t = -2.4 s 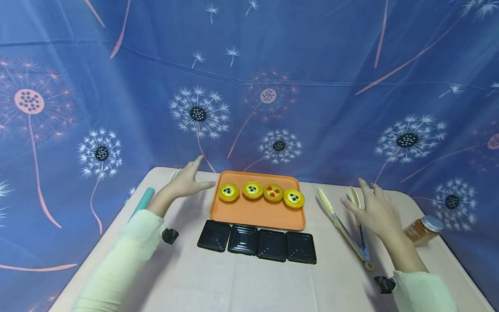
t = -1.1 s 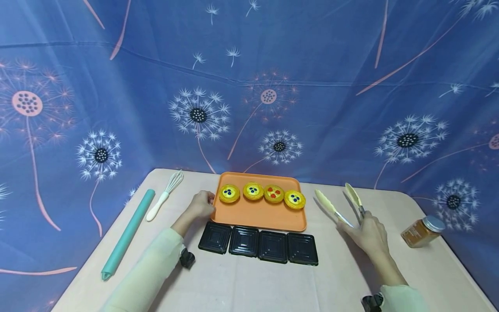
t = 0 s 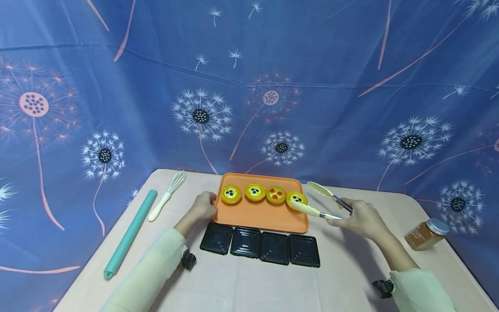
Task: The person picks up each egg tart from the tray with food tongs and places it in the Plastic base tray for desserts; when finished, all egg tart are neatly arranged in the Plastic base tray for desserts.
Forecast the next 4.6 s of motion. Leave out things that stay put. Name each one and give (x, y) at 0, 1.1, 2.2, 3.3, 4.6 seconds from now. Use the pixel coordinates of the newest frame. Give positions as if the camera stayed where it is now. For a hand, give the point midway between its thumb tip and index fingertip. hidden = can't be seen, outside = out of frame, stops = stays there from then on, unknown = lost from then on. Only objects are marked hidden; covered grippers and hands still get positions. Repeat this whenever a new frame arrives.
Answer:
metal food tongs with cream tips: (335, 209) (331, 207) (355, 240) (352, 251) (316, 200)
egg tart with blueberries: (297, 200) (299, 197) (313, 228) (306, 247) (306, 247)
right hand: (341, 213) (337, 210) (362, 244) (357, 255) (321, 202)

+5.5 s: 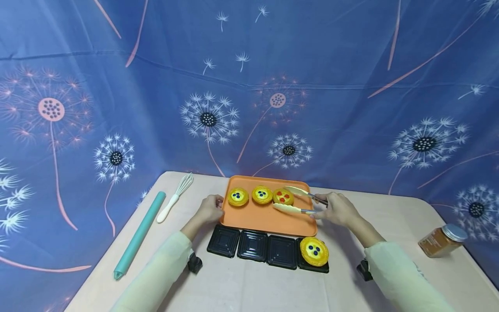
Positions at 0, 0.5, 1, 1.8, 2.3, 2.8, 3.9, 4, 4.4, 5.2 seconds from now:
metal food tongs with cream tips: (312, 205) (317, 202) (327, 213) (329, 239) (324, 242) (323, 243) (323, 225) (323, 219) (310, 197) (290, 199)
egg tart with red strawberries: (283, 198) (287, 196) (291, 205) (287, 236) (284, 246) (283, 247) stops
right hand: (319, 207) (324, 205) (335, 215) (336, 241) (329, 248) (326, 250) (331, 228) (330, 221) (316, 199) (295, 201)

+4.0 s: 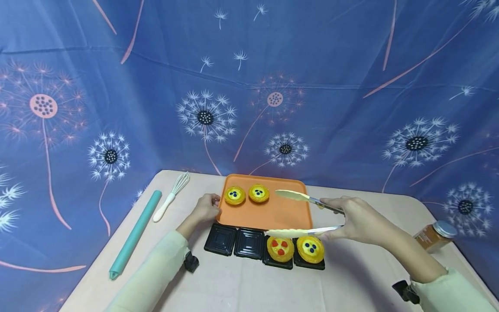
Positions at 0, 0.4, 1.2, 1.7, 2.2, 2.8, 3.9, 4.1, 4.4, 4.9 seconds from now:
metal food tongs with cream tips: (320, 217) (307, 195) (287, 197) (287, 197) (291, 192) (298, 199) (284, 231) (284, 230) (283, 232) (282, 217)
egg tart with blueberries: (259, 193) (259, 193) (259, 193) (258, 193) (261, 189) (264, 197) (250, 239) stops
right hand: (327, 219) (313, 198) (292, 199) (291, 200) (297, 195) (305, 203) (289, 235) (287, 235) (287, 236) (287, 219)

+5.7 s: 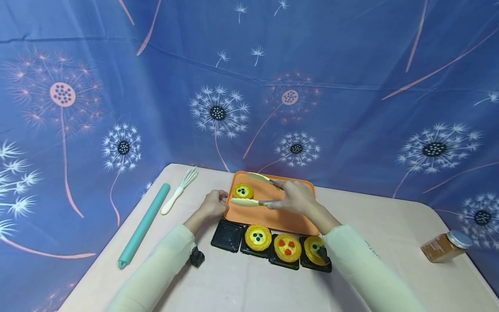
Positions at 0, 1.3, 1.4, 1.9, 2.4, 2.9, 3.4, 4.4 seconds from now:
metal food tongs with cream tips: (271, 194) (274, 192) (274, 195) (272, 216) (263, 228) (262, 229) (262, 231) (361, 229)
egg tart with blueberries: (242, 192) (246, 187) (246, 191) (237, 213) (229, 228) stops
right hand: (276, 196) (277, 194) (278, 197) (274, 219) (265, 232) (263, 236) (262, 237) (367, 231)

